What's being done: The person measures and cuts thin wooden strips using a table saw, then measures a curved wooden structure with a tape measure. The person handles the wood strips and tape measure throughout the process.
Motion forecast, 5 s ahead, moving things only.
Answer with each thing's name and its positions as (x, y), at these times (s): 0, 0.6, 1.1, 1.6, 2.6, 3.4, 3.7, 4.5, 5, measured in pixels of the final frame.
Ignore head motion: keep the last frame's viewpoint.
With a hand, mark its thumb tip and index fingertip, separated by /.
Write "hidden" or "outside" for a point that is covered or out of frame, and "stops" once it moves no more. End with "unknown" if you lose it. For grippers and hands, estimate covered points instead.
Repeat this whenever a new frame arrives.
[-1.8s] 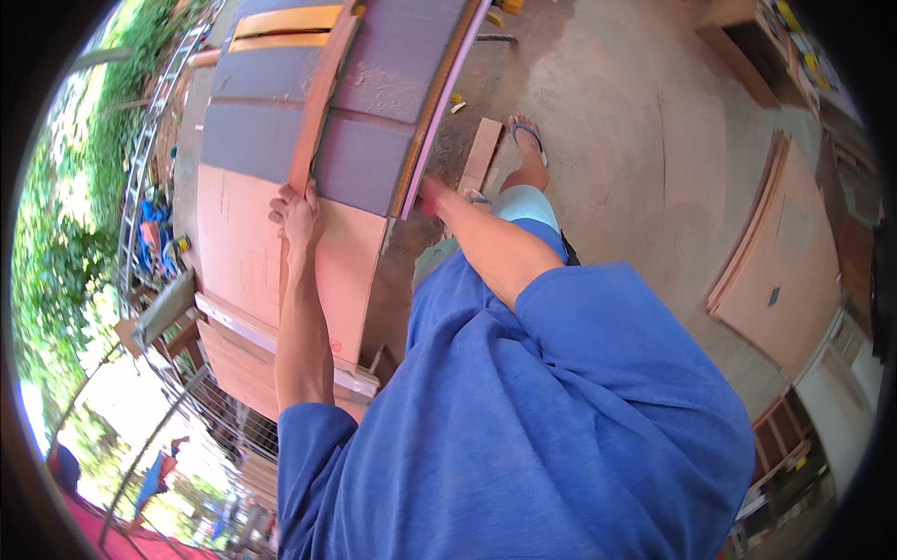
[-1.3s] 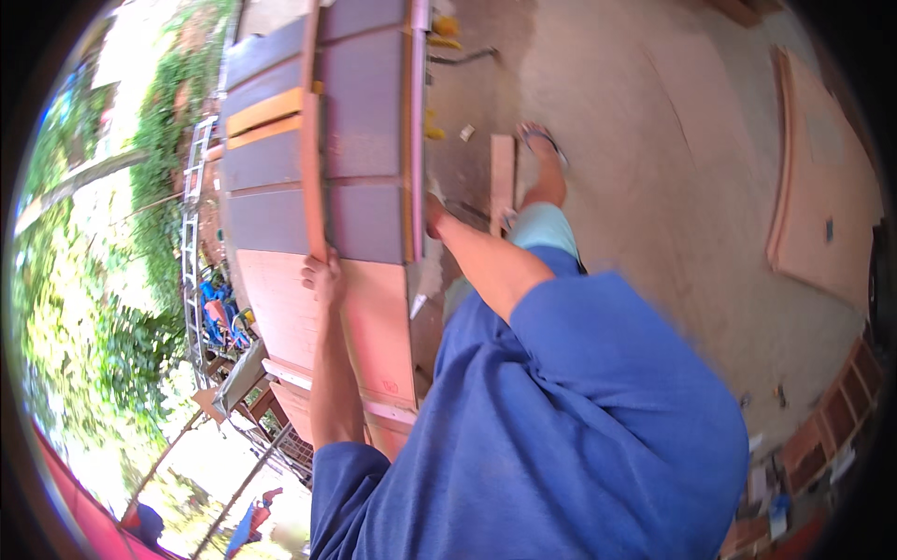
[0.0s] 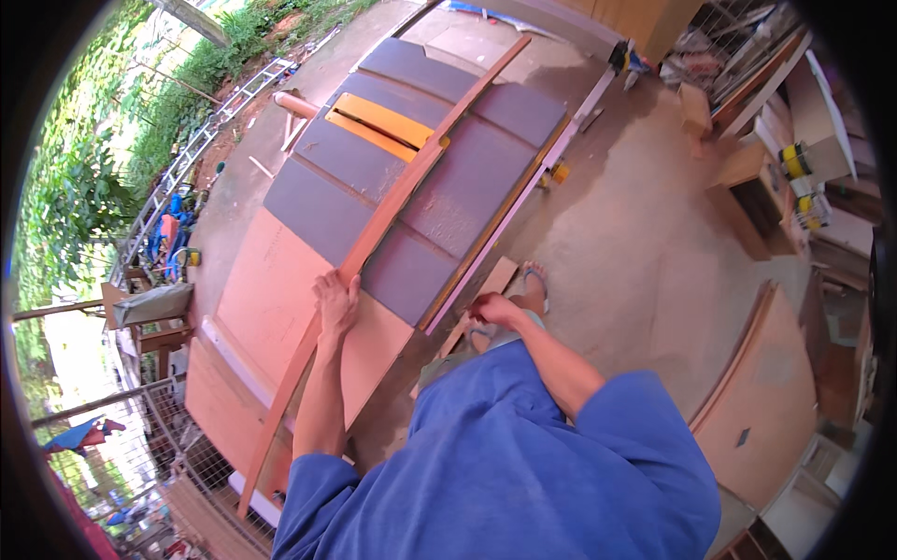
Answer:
long wooden strip: (350, 269) (368, 256) (372, 248) (370, 252) (369, 240) (366, 233) (364, 229) (360, 225) (358, 224)
left hand: (358, 278)/(335, 270) (365, 283)/(344, 280) (363, 289)/(343, 290) (344, 288)/(337, 301) (334, 286)/(334, 334) (332, 277)/(327, 329) (328, 276)/(326, 324) stops
right hand: (469, 303)/(466, 303) (488, 94)/(478, 83) (481, 96)/(476, 83) (487, 91)/(481, 78) (487, 91)/(480, 82) (482, 90)/(477, 83) (479, 88)/(474, 82) (472, 85)/(467, 80) (470, 85)/(465, 80)

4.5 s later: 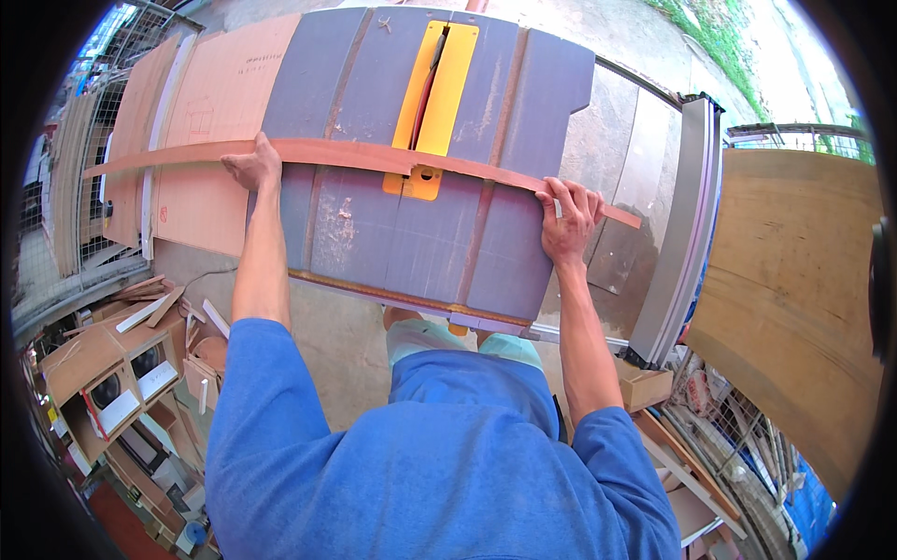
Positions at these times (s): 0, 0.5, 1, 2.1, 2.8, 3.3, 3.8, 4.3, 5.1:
long wooden strip: (300, 150) (299, 147) (301, 143) (299, 138) (301, 135) (303, 131) (302, 128) (304, 125) (305, 119)
left hand: (259, 133)/(222, 161) (261, 129)/(221, 159) (261, 126)/(224, 154) (261, 122)/(221, 151) (262, 121)/(221, 150) (263, 119)/(224, 148) (262, 116)/(222, 145) (261, 112)/(223, 143) (263, 107)/(224, 137)
right hand: (540, 191)/(549, 181) (540, 188)/(550, 178) (540, 185)/(549, 176) (541, 177)/(550, 167) (541, 173)/(551, 163) (542, 169)/(552, 160) (543, 167)/(552, 158) (543, 163)/(552, 153) (544, 158)/(553, 148)

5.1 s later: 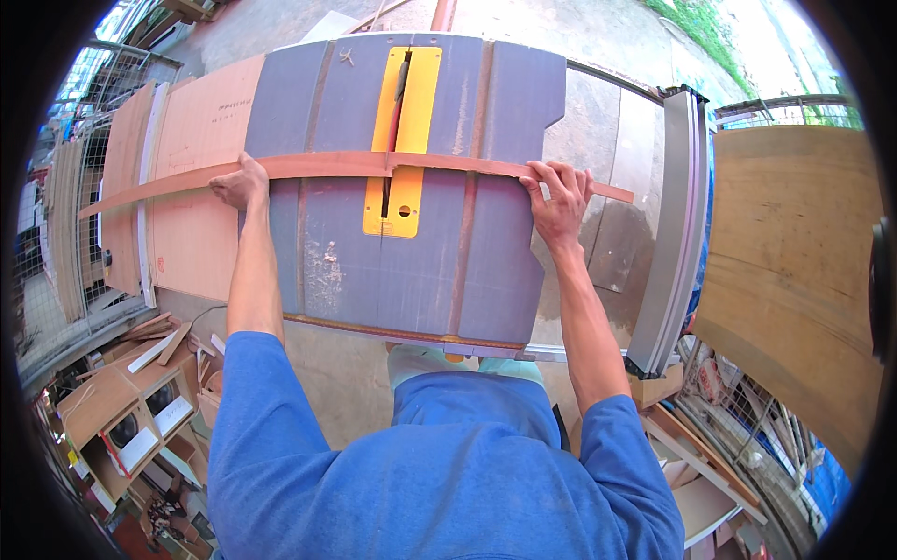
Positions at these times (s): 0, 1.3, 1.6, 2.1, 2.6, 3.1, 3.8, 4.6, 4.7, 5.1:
long wooden strip: (280, 165) (232, 164) (225, 157) (228, 146) (205, 158) (187, 151) (218, 153) (228, 145) stops
short narrow wooden offcut: hidden (603, 134) (651, 155) (577, 330) (607, 216) hidden hidden hidden hidden hidden
left hand: (241, 153)/(208, 185) (241, 145)/(207, 177) (243, 139)/(208, 170) (269, 132)/(246, 119) (275, 152)/(251, 126) (281, 149)/(255, 125) (219, 174)/(212, 147) (213, 172)/(208, 147) stops
right hand: (522, 177)/(532, 165) (621, 168)/(623, 165) (650, 190)/(639, 190) (525, 397)/(522, 410) (535, 387)/(596, 363) (282, 436)/(274, 419) (320, 279)/(316, 260) (328, 263)/(328, 248) (329, 263)/(330, 248) (314, 316)/(313, 311)

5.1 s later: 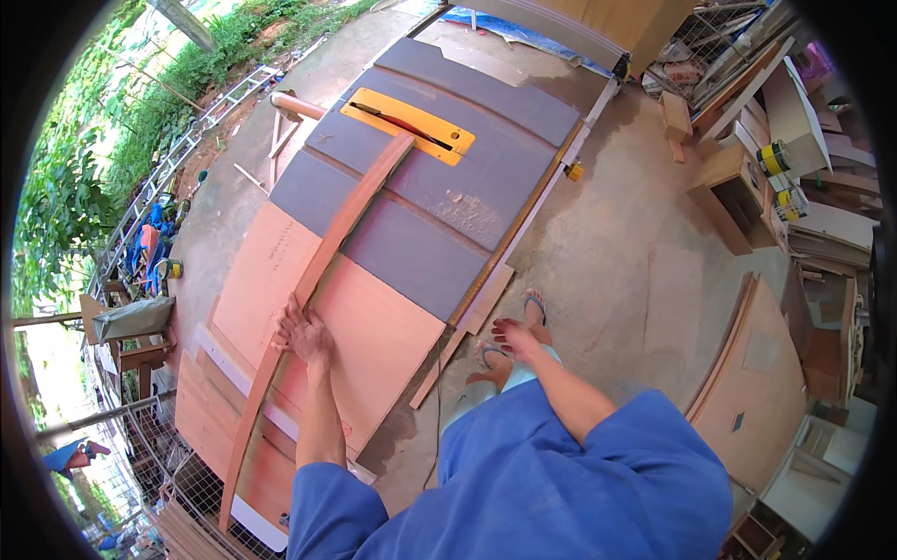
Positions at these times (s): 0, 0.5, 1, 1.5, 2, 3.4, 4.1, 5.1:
long wooden strip: (299, 301) (339, 337) (409, 343) (404, 334) (381, 323) (319, 328) stops
left hand: (310, 308)/(289, 293) (337, 360)/(322, 341) (347, 400)/(333, 379) (320, 423)/(306, 395) (301, 427)/(266, 388) (465, 405)/(441, 393) (525, 475)/(532, 476) (289, 499)/(276, 504)
right hand: (497, 317)/(492, 321) (537, 254)/(534, 237) (539, 254)/(535, 227) (550, 262)/(524, 214) (564, 194)/(539, 181) (524, 241)/(535, 218) (488, 351)/(496, 339) (519, 418)/(518, 405)

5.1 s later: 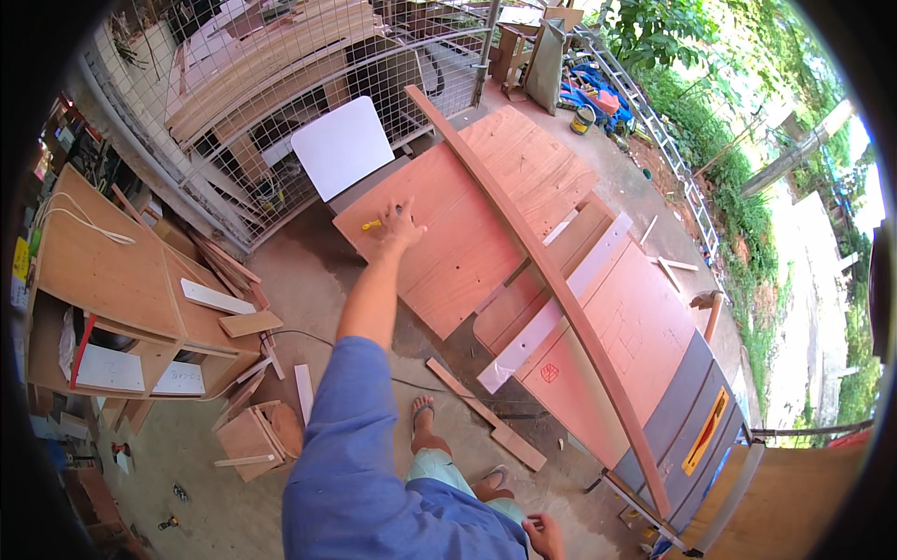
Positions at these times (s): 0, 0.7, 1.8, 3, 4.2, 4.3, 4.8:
black and yellow tape measure: (388, 220) (479, 475) outside hidden hidden hidden hidden
left hand: (421, 230)/(415, 207) (476, 463)/(471, 437) outside unknown
right hand: (522, 521)/(525, 516) (520, 512)/(533, 476) outside (168, 557)/(168, 553) (87, 485)/(89, 485) (79, 482)/(80, 481) unknown

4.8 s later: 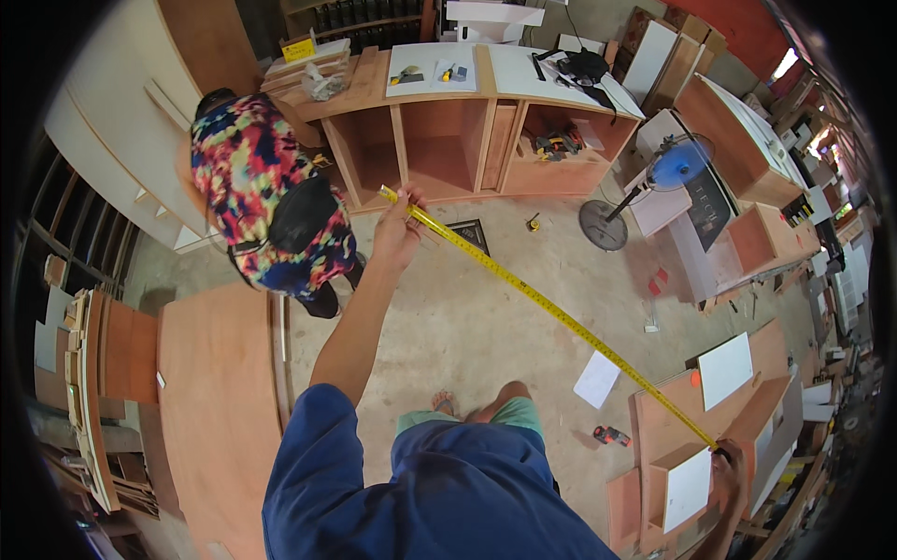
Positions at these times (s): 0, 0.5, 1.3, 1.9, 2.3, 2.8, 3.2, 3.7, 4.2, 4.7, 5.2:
black and yellow tape measure: (723, 452) (692, 249) (659, 151) (612, 135) (583, 133) (569, 134) (565, 136) (564, 137) (566, 140) (575, 173) (568, 208)
left hand: (397, 189)/(413, 185) (460, 162)/(466, 158) (428, 118)/(430, 116) (413, 115)/(413, 112) (422, 106)/(417, 106) (427, 103)/(428, 101) (423, 105)/(419, 106) (416, 108)/(414, 107) (411, 105)/(412, 104) (397, 111)/(400, 109) (383, 108)/(387, 106)
right hand: (716, 459)/(715, 454) (689, 271)/(687, 273) (683, 201)/(685, 209) (627, 170)/(626, 180) (608, 165)/(607, 174) (606, 161)/(607, 172) (591, 156)/(591, 165) (587, 165)/(584, 174) (593, 170)/(590, 177) (579, 182)/(576, 189) (567, 178)/(564, 185)

